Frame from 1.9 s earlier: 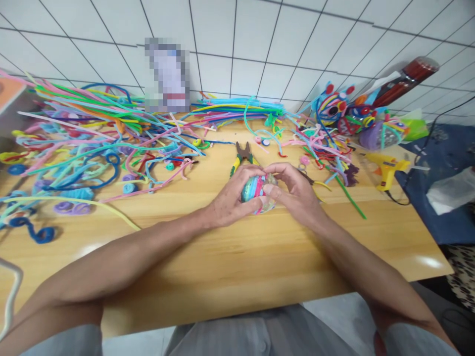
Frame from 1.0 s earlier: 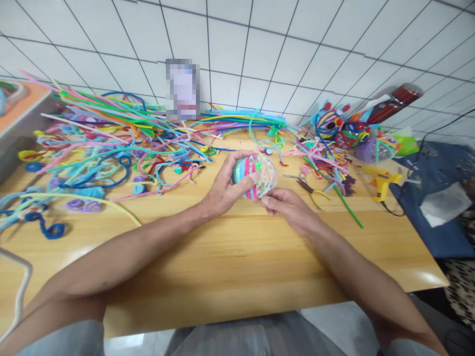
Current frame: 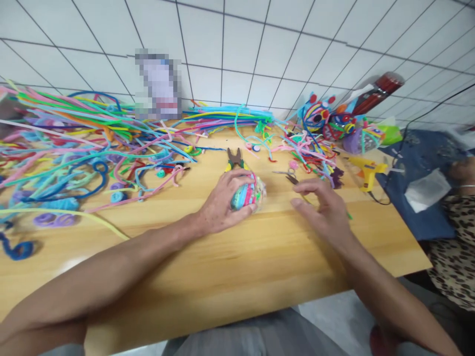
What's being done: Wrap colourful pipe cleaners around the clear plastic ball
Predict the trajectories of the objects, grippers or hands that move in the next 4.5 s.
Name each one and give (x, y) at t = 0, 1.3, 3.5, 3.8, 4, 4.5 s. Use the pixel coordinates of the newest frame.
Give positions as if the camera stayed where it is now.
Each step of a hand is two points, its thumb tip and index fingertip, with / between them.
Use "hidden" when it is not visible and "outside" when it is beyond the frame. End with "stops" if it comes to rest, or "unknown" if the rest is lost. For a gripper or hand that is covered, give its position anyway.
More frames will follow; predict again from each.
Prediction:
yellow hot glue gun: (369, 169) (369, 169) (370, 153) (335, 171) (304, 187) (300, 197)
right hand: (294, 197)/(296, 193) (257, 194)/(256, 177) (350, 166)/(348, 169) unknown

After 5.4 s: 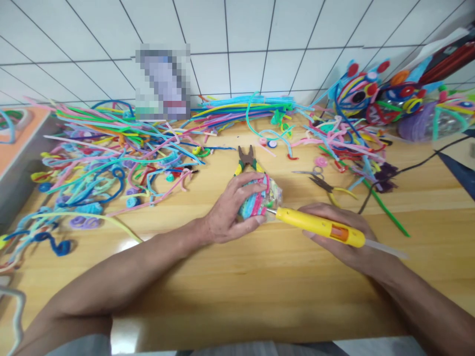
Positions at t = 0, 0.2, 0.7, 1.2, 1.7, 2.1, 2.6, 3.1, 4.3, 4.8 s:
yellow hot glue gun: (320, 226) (322, 216) (327, 213) (323, 212) (324, 213) stops
right hand: (307, 228)/(299, 218) (303, 224)/(302, 222) (307, 225)/(305, 224) (305, 225)/(305, 224) (305, 226)/(303, 224) (304, 231)/(306, 229) (305, 227)/(307, 228) (306, 222)/(306, 222) (306, 227)/(309, 230) (306, 225)/(305, 225)

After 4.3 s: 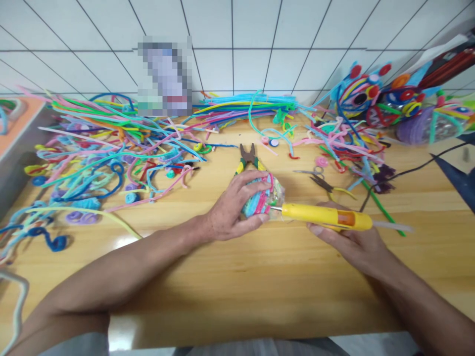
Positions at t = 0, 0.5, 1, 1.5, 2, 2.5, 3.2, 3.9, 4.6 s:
yellow hot glue gun: (327, 217) (327, 215) (327, 215) (329, 215) (329, 216) (328, 217) (328, 219) outside (448, 174)
right hand: (307, 225)/(310, 229) (307, 223)/(306, 223) (309, 223)/(310, 226) (310, 223)/(310, 222) (309, 222)/(308, 220) (309, 224)/(307, 222) (308, 225)/(308, 225) (438, 158)/(442, 154) (452, 183)/(467, 183)

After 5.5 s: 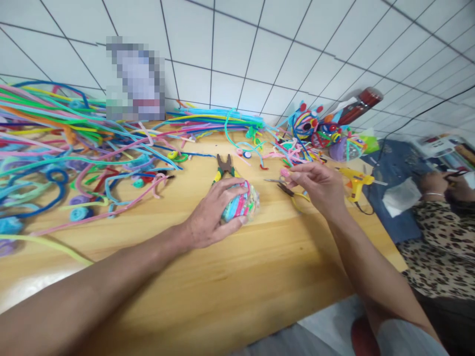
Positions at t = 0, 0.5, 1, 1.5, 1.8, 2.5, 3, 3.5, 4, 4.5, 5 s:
small metal scissors: (276, 181) (274, 180) (270, 211) (263, 215) (262, 214) (261, 212) (262, 211) (262, 209) (262, 208) (260, 210) (269, 196)
left hand: (243, 217)/(250, 191) (243, 217)/(249, 191) (242, 216)/(249, 188) (244, 218)/(251, 188) (244, 218)/(251, 189) (244, 217)/(250, 189) (244, 217)/(251, 189) (248, 231)/(251, 187) unknown
right hand: (290, 171)/(290, 172) (272, 179)/(274, 180) (268, 211)/(264, 213) (258, 213)/(252, 215) (258, 213)/(249, 215) (257, 210)/(250, 212) (257, 209)/(250, 211) (256, 208)/(252, 211) (257, 206)/(252, 209) (255, 209)/(250, 212) (265, 197)/(263, 195)

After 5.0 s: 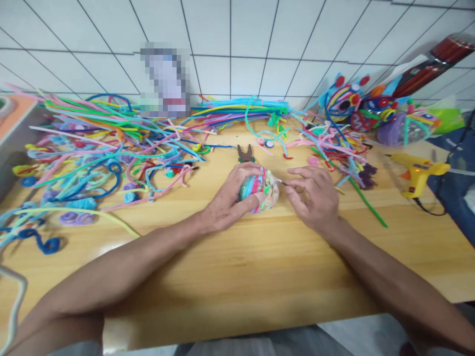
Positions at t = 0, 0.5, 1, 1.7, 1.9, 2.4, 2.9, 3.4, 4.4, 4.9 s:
left hand: (262, 198)/(266, 175) (263, 200)/(268, 175) (265, 203)/(269, 176) (263, 206)/(270, 171) (265, 218)/(269, 168) (263, 217)/(267, 170) (265, 218)/(268, 172) (268, 219)/(269, 175) (269, 219)/(272, 177) (266, 218)/(263, 163)
right hand: (288, 188)/(285, 186) (263, 208)/(264, 194) (263, 210)/(262, 194) (259, 210)/(263, 188) (260, 209)/(265, 184) (261, 208)/(266, 181) (262, 206)/(265, 185) (263, 205)/(268, 193) (269, 200)/(269, 194) (258, 211)/(265, 181)

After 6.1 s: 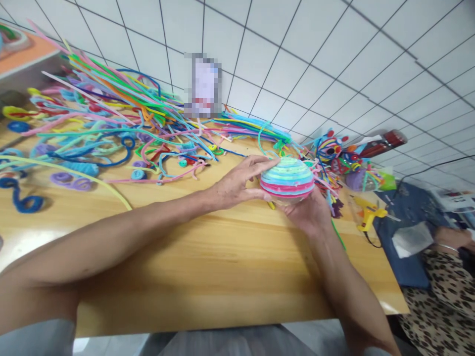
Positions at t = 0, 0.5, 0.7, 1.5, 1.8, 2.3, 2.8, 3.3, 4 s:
clear plastic ball wrapped in pipe cleaners: (287, 180) (283, 180) (276, 180) (266, 190) (266, 191) (262, 194) stops
left hand: (270, 202)/(283, 161) (272, 196)/(279, 160) (275, 200)/(274, 162) (265, 208)/(267, 173) (264, 211)/(271, 174) (266, 205)/(272, 182) (266, 208)/(277, 186) stops
right hand: (301, 176)/(288, 169) (302, 178)/(289, 176) (295, 183)/(287, 178) (269, 202)/(276, 182) (265, 204)/(275, 185) (258, 211)/(264, 196) (257, 212)/(266, 197) (257, 212)/(266, 198) (295, 188)/(296, 182)

